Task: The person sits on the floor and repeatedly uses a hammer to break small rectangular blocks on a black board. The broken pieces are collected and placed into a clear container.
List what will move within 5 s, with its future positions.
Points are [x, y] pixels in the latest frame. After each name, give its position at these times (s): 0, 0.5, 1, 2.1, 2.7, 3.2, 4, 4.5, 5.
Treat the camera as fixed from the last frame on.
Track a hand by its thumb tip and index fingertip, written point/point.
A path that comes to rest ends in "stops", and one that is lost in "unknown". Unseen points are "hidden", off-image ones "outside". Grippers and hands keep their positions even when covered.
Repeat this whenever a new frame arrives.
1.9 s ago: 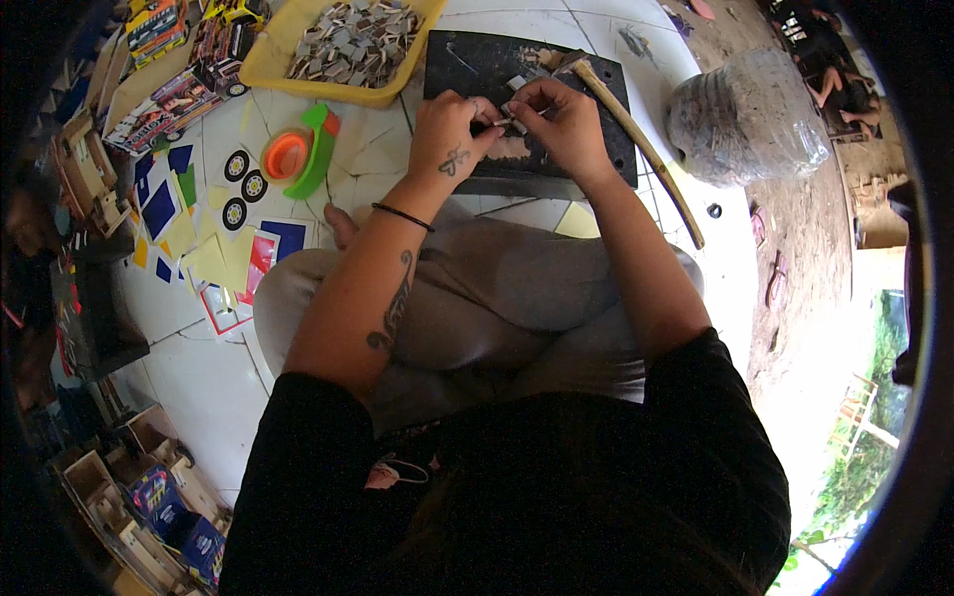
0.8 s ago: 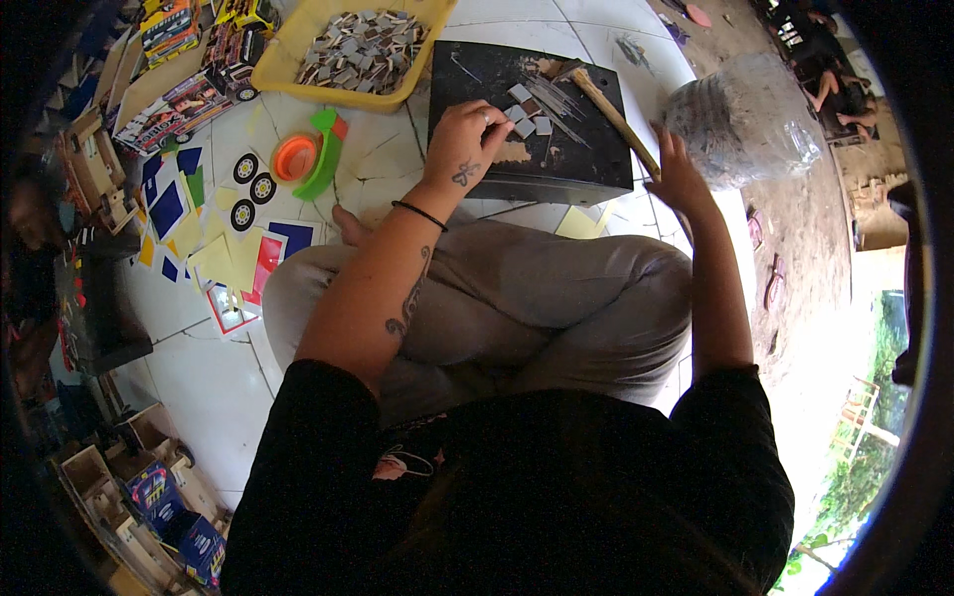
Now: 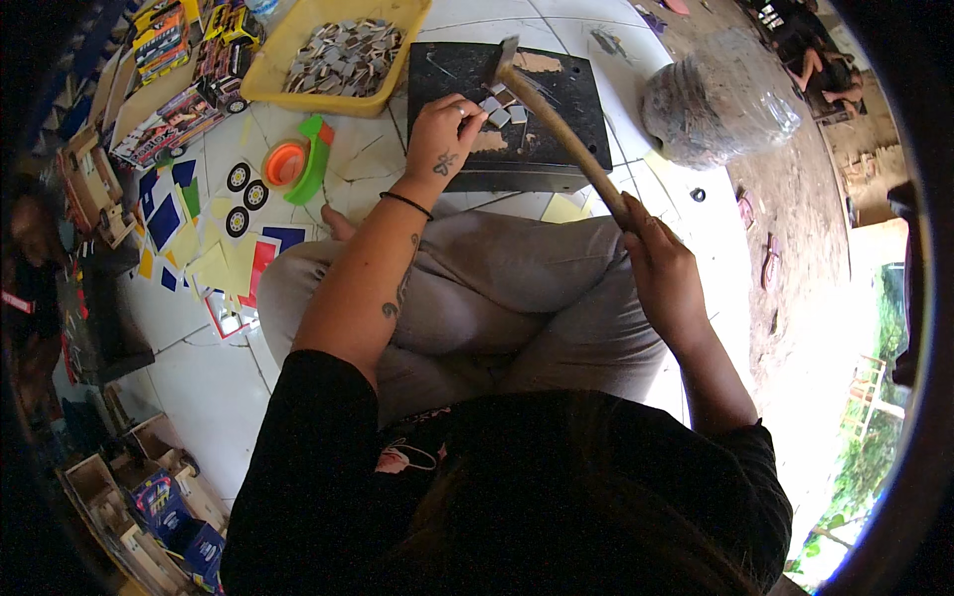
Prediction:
wooden-handled hammer: [571, 143] [574, 138] [580, 131] [597, 109] stops
small gray square block: [493, 85] [493, 85] [493, 85] [483, 86] [463, 122] [475, 126] [464, 113] [477, 122] [470, 120]
left hand: [485, 115]/[478, 116] [483, 118]/[474, 118] [482, 115]/[473, 117] [490, 87]/[478, 77] [470, 129]/[469, 120] [475, 135]/[469, 124] [474, 119]/[469, 102] [471, 131]/[469, 117] [474, 127]/[473, 115]
right hand: [628, 237]/[627, 193] [627, 240]/[628, 197] [621, 236]/[618, 198] [559, 130]/[563, 114] [532, 106]/[540, 103] [499, 103]/[499, 99] [511, 88]/[512, 86] [494, 107]/[499, 103] [510, 90]/[515, 88]

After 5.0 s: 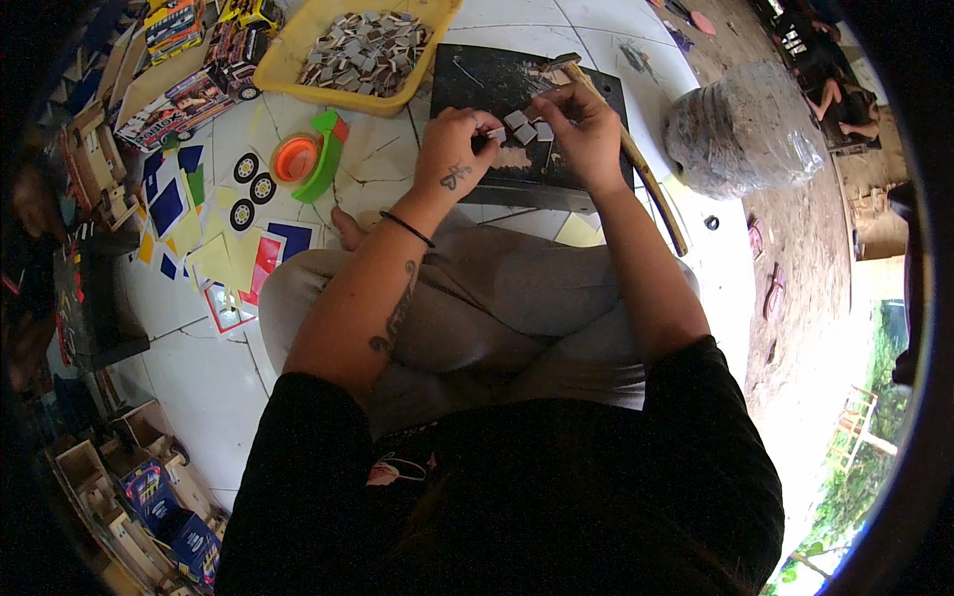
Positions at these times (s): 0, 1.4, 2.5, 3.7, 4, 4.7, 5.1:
wooden-handled hammer: [629, 146] [629, 146] [628, 145] [608, 174] [596, 192] [606, 181] [554, 199]
small gray square block: [495, 133] [355, 159] stops
small gray square block: [516, 119] [500, 135] [492, 133] [493, 134] [491, 134] [456, 136] [456, 136]
thin metal pin: [529, 116] [511, 128] hidden hidden hidden [479, 129] [467, 136]
left hand: [498, 140]/[498, 127] [492, 142]/[492, 128] [508, 128]/[497, 127] [508, 131]/[496, 132] [509, 131]/[496, 133] [456, 138]/[460, 129] [450, 146]/[449, 139]
right hand: [539, 105]/[544, 103] [518, 123]/[525, 117] [635, 169]/[644, 114] [641, 288]/[648, 240] [639, 289]/[646, 238] [640, 274]/[643, 225] [596, 278]/[587, 221]

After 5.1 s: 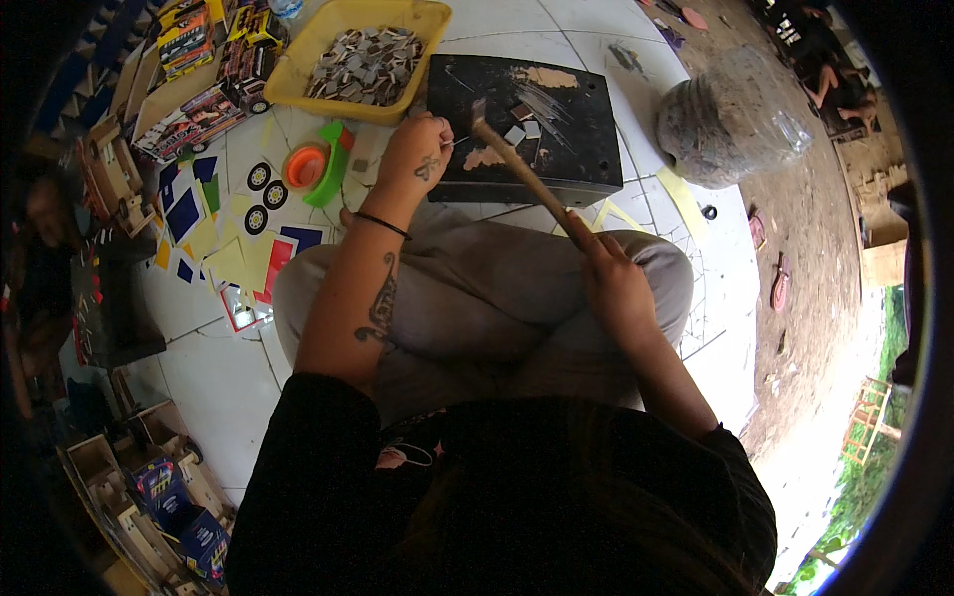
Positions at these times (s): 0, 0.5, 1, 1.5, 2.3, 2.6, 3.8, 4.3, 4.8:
wooden-handled hammer: [540, 188] [549, 180] [595, 148] [588, 153] [573, 150] [570, 138] [582, 141] [638, 131] [622, 138]
small gray square block: [452, 138] [452, 138] [452, 137] [475, 125] [487, 110] hidden hidden hidden hidden
thin metal pin: [462, 139] [469, 137] [476, 131] [482, 118] [491, 96] hidden hidden hidden hidden
left hand: [447, 148]/[446, 142] [449, 143]/[448, 137] [454, 139]/[454, 130] [473, 129]/[478, 118] [495, 109]/[482, 116] [497, 115]/[482, 120] [493, 121]/[479, 126] [438, 94]/[434, 95] [416, 70]/[404, 51]
right hand: [589, 264]/[575, 208] [594, 260]/[582, 207] [621, 238]/[627, 189] [616, 243]/[622, 195] [630, 240]/[624, 189] [630, 239]/[625, 188] [625, 248]/[620, 196] [657, 175]/[664, 163] [580, 146]/[584, 125]

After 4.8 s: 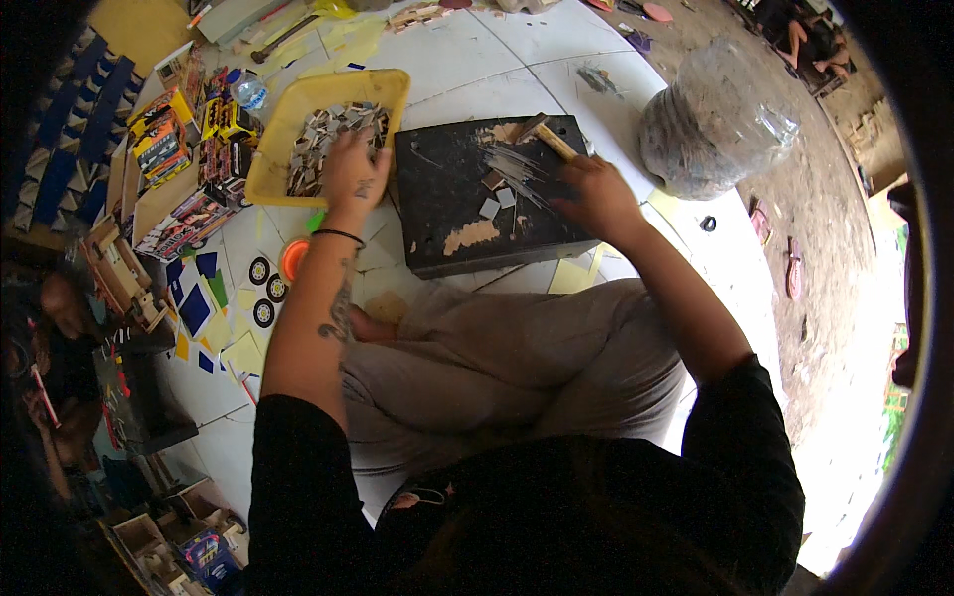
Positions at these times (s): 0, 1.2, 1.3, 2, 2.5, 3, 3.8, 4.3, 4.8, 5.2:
wooden-handled hammer: [593, 174] [593, 174] [593, 174] [593, 174] [593, 174] [605, 190] [559, 236] [551, 243] [566, 235] [521, 255]
small gray square block: [489, 209] [467, 212] [466, 211] [469, 208] [467, 210] [459, 210] [460, 209] [459, 209] [451, 216] [448, 214]
thin metal pin: hidden [486, 203] [485, 203] [478, 198] [474, 201] [468, 199] hidden hidden [470, 191] [454, 206]
left hand: [384, 149]/[369, 131] [473, 214]/[464, 203] [473, 215]/[463, 205] [474, 210]/[463, 204] [474, 209]/[463, 202] [474, 201]/[468, 201] [474, 201]/[469, 200] [473, 200]/[468, 200] [452, 216]/[453, 204] [443, 219]/[440, 213]
right hand: [560, 199]/[561, 176] [494, 187]/[494, 183] [491, 190]/[491, 184] [483, 196]/[485, 192] [478, 198]/[478, 190] [623, 223]/[617, 176] [628, 322]/[625, 275] [625, 322]/[620, 277] [626, 307]/[621, 265] [591, 314]/[571, 267]

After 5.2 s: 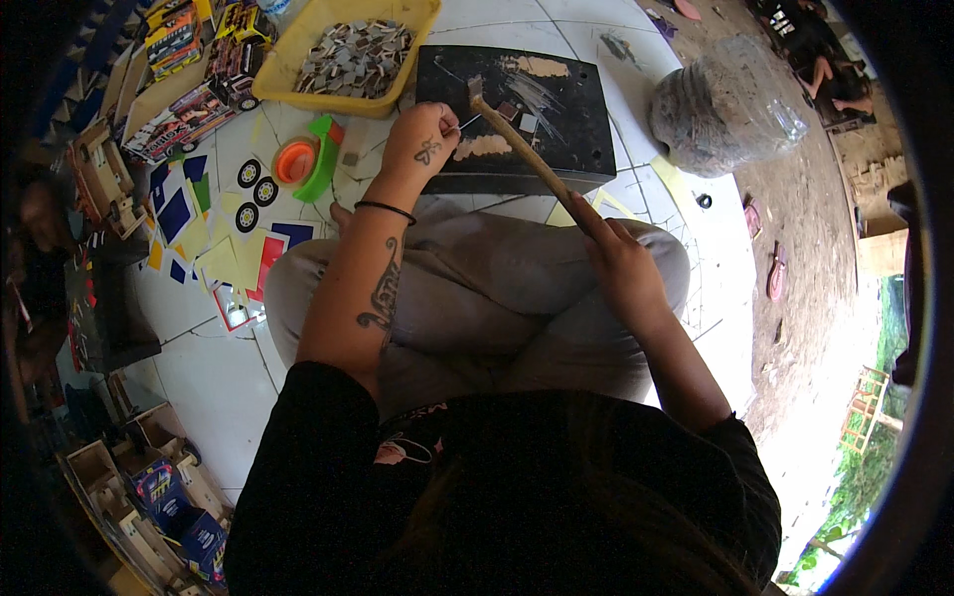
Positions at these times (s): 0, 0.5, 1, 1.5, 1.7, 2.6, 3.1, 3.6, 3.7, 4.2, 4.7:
wooden-handled hammer: [538, 164] [576, 139] [571, 146] [537, 135] [541, 140] [539, 146] [632, 126] [614, 112] stops
small brown square block: [508, 110] [508, 110] [508, 110] [508, 110] [508, 110] [508, 110] [508, 110] [508, 110] [506, 111] [468, 120] [481, 116]
thin metal pin: [468, 122] [476, 104] [477, 96] hidden hidden hidden hidden hidden hidden hidden hidden
left hand: [455, 133]/[452, 127] [461, 126]/[459, 117] [477, 111]/[473, 103] [475, 110]/[465, 110] [475, 110]/[466, 109] [473, 112]/[464, 112] [442, 92]/[434, 93] [483, 99]/[484, 70] [501, 119]/[503, 97] [468, 128]/[465, 121] [480, 123]/[478, 112]
right hand: [594, 244]/[581, 191] [613, 221]/[609, 172] [618, 236]/[615, 187] [609, 244]/[600, 184] [607, 248]/[601, 186] [606, 241]/[599, 184] [652, 174]/[655, 147] [584, 138]/[586, 119] [551, 131]/[558, 120] [536, 125]/[545, 122] [532, 96]/[524, 90]

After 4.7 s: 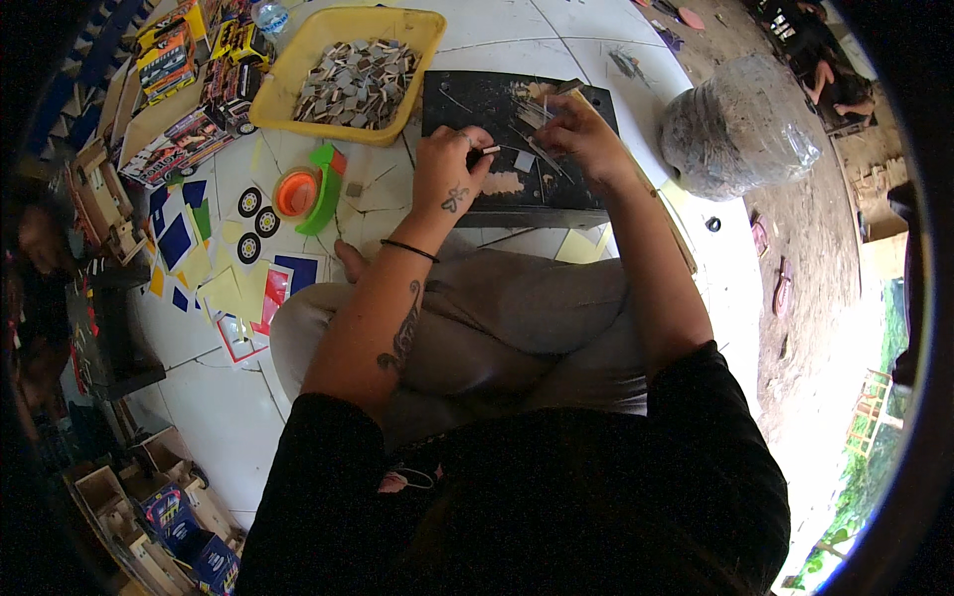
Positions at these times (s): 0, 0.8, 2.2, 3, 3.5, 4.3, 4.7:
small brown square block: [490, 150] [491, 148] [539, 237] [508, 180] [485, 143] [486, 148] [479, 152]
thin metal pin: [532, 143] [504, 145] [559, 99] [556, 98] [501, 134] [492, 143] hidden
left hand: [489, 156]/[487, 144] [488, 156]/[483, 148] [520, 216]/[514, 211] [541, 238]/[543, 231] [485, 150]/[478, 140] [487, 152]/[480, 143] [494, 145]/[489, 142]
right hand: [543, 127]/[535, 120] [504, 131]/[506, 125] [573, 95]/[571, 92] [565, 93]/[561, 89] [507, 129]/[511, 124] [493, 137]/[497, 130] [606, 157]/[614, 104]

